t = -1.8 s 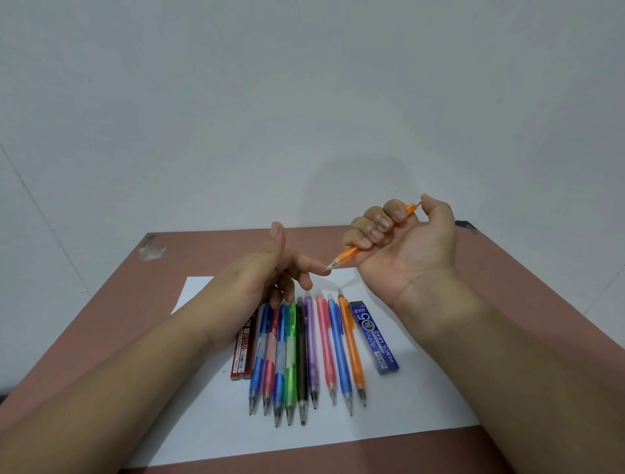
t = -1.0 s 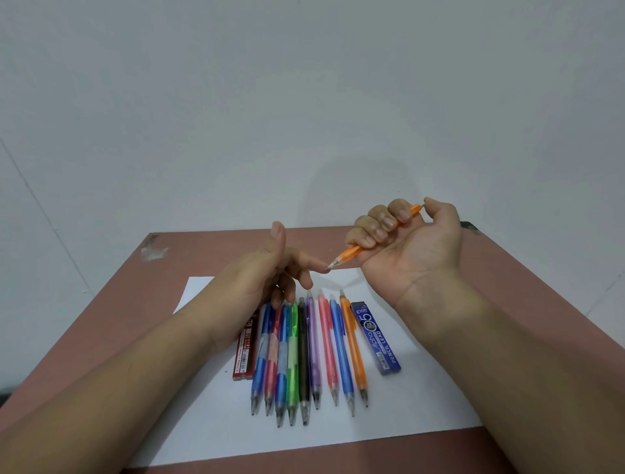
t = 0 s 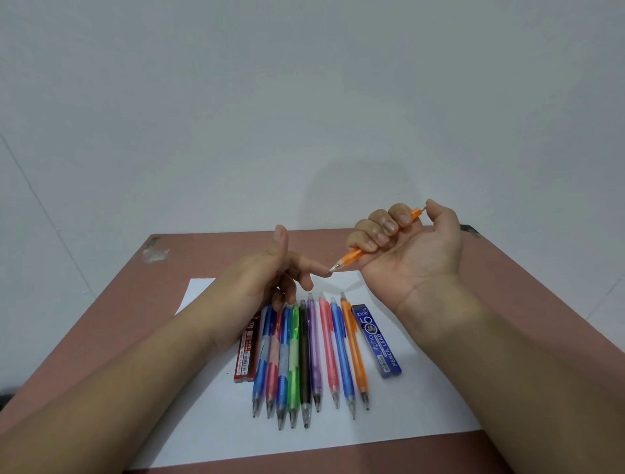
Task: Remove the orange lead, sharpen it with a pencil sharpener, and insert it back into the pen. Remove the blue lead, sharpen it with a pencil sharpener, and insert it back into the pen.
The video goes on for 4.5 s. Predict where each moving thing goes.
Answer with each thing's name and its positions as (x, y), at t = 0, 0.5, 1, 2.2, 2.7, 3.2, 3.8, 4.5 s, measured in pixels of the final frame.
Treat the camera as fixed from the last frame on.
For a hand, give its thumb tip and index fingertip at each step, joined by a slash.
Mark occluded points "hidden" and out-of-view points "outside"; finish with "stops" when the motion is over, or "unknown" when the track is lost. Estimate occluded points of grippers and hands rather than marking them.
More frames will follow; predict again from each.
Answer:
orange mechanical pencil: (378, 239) (379, 239) (383, 243) (370, 247) (368, 245) (358, 240) (433, 278) (589, 336)
left hand: (280, 226)/(331, 271) (280, 226)/(330, 270) (285, 228)/(320, 265) (317, 277)/(317, 268) (315, 271)/(317, 269) (321, 283)/(317, 278) (360, 290)/(357, 280) (538, 353)/(511, 316)
right hand: (418, 201)/(405, 226) (421, 200)/(405, 225) (421, 211)/(409, 231) (407, 212)/(397, 233) (411, 211)/(395, 233) (362, 201)/(341, 204) (384, 241)/(402, 234) (523, 296)/(529, 272)

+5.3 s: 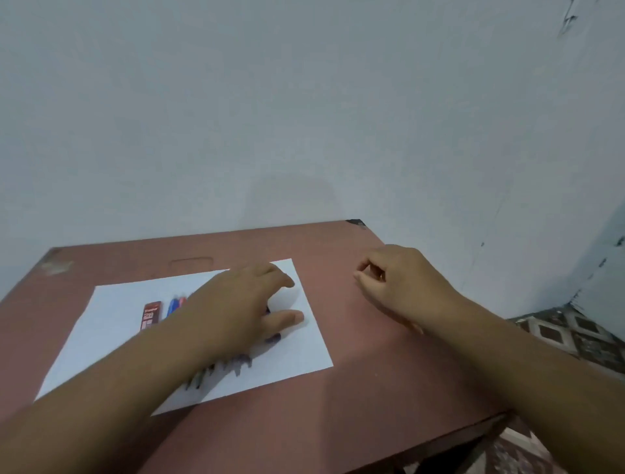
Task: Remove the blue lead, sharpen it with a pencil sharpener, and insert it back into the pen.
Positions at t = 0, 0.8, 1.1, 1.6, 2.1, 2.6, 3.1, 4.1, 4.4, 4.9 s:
orange mechanical pencil: (242, 323) (242, 323) (240, 324) (223, 283) (188, 255) (180, 263) (178, 270) (184, 273) (189, 274) (183, 273)
small clear pencil cap: (242, 285) (242, 285) (241, 286) (229, 240) (216, 216) (225, 239) (246, 243) (240, 273) stops
tiny white pencil eraser: hidden hidden hidden hidden hidden hidden (214, 248) (221, 252) (226, 256) (250, 273)
left hand: (306, 309)/(299, 277) (196, 329)/(203, 295) (196, 328)/(201, 299) (213, 274)/(213, 286) (194, 247)/(201, 260) (187, 266)/(196, 266) (184, 270)/(195, 271) (189, 273)/(200, 269) (192, 277)/(203, 270) (190, 275)/(196, 272)
right hand: (360, 272)/(362, 278) (244, 357)/(228, 262) (236, 374)/(222, 260) (221, 340)/(215, 208) (205, 231)/(222, 199) (231, 237)/(223, 244) (250, 236)/(244, 242) (243, 258)/(239, 251) (233, 256)/(230, 259) (259, 267)/(256, 275)

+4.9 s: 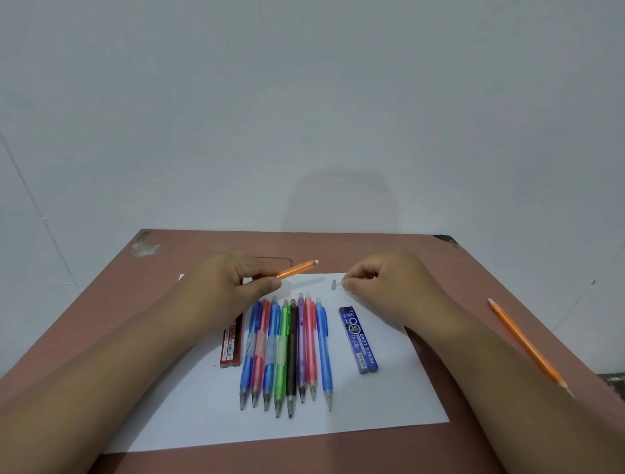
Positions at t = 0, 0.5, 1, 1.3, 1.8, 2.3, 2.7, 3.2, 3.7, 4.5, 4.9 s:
orange mechanical pencil: (278, 277) (281, 274) (299, 266) (308, 261) (311, 271) stops
blue pencil lead case: (358, 339) (358, 339) (358, 339) (358, 339) (358, 339) (358, 339) (358, 339) (329, 302) (299, 289) (303, 282) (291, 282)
left hand: (279, 278)/(287, 275) (281, 277)/(290, 271) (281, 273)/(289, 256) (269, 264)/(275, 258) (268, 272)/(269, 283) (274, 279)/(266, 297) (269, 276)/(262, 290) (286, 260)/(284, 277) (300, 259)/(306, 277) (287, 250)/(294, 243) (281, 248)/(291, 236)
right hand: (349, 278)/(346, 287) (345, 272)/(338, 246) (336, 259)/(328, 258) (351, 256)/(343, 260) (353, 267)/(356, 277) (344, 266)/(342, 251) (367, 373)/(325, 279) (330, 338)/(323, 235) (300, 335)/(305, 221) (294, 297)/(301, 263) (302, 292)/(294, 287)

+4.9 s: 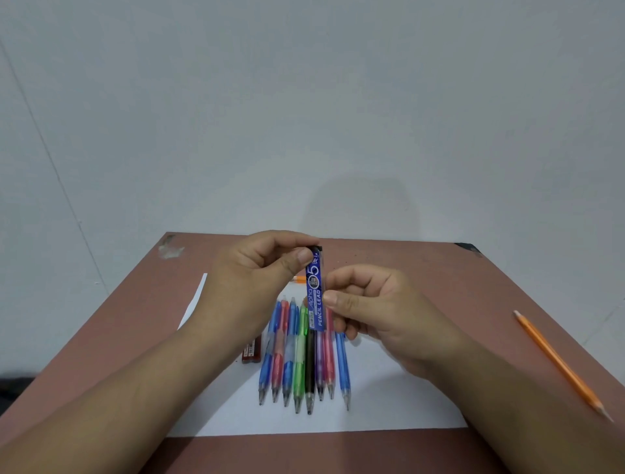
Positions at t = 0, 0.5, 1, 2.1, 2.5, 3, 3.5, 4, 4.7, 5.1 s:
blue pencil lead case: (314, 288) (322, 289) (326, 284) (374, 266) (373, 260) (363, 270) (364, 268) (364, 268) (368, 268) (364, 275)
left hand: (305, 254)/(315, 242) (301, 248)/(314, 245) (300, 246)/(321, 248) (312, 255)/(332, 276) (303, 244)/(351, 295) (304, 244)/(355, 295) stops
right hand: (325, 299)/(316, 293) (328, 299)/(323, 279) (332, 300)/(330, 284) (386, 268)/(367, 264) (390, 261)/(356, 219) (378, 266)/(349, 215) (377, 265)/(349, 212) (376, 267)/(340, 231) (386, 263)/(357, 211) (388, 268)/(350, 251)

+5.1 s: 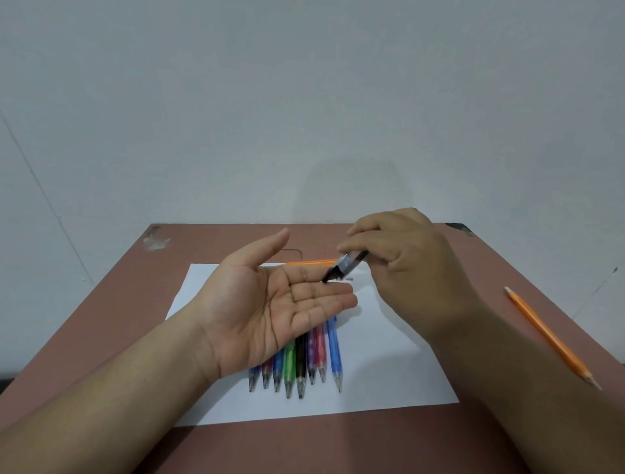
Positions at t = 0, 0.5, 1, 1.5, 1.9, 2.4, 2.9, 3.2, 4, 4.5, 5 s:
left hand: (296, 232)/(348, 278) (296, 232)/(347, 278) (296, 232)/(346, 279) (296, 234)/(344, 280) (295, 235)/(342, 284) (294, 235)/(340, 283) (294, 235)/(339, 283) (294, 236)/(340, 282) (289, 235)/(328, 276) (282, 229)/(324, 269) (316, 261)/(317, 269)
right hand: (377, 250)/(338, 234) (375, 251)/(340, 235) (368, 249)/(331, 220) (368, 248)/(329, 207) (362, 248)/(329, 192) (366, 247)/(338, 228) (367, 246)/(337, 190) (363, 248)/(330, 204) (364, 248)/(336, 220) (364, 252)/(339, 221) (360, 253)/(345, 201)

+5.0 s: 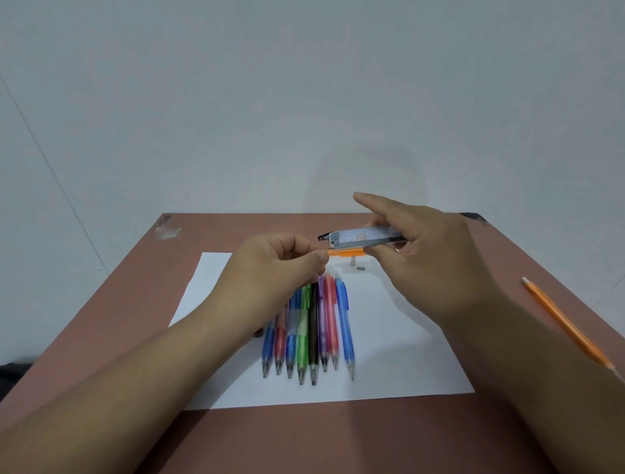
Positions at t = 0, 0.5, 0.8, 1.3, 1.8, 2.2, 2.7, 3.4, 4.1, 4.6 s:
blue pencil lead case: (365, 237) (363, 236) (364, 235) (366, 233) (372, 229) (375, 228) (372, 227) (354, 235) (350, 255) (368, 253)
thin pencil lead stick: hidden hidden (335, 247) (340, 242) (325, 235) (300, 224) hidden hidden (302, 196) (303, 202)
left hand: (328, 249)/(329, 257) (327, 247)/(329, 253) (324, 243)/(328, 251) (314, 240)/(322, 247) (290, 232)/(297, 241) (267, 228)/(276, 238) (301, 238)/(305, 252) (310, 239)/(316, 253) (263, 207)/(270, 219) (261, 211)/(270, 225)
right hand: (373, 241)/(359, 188) (368, 243)/(356, 193) (370, 242)/(356, 193) (371, 240)/(358, 189) (372, 240)/(364, 190) (374, 237)/(367, 192) (365, 242)/(362, 206) (337, 251)/(354, 236) (329, 271)/(338, 200) (345, 254)/(350, 211)

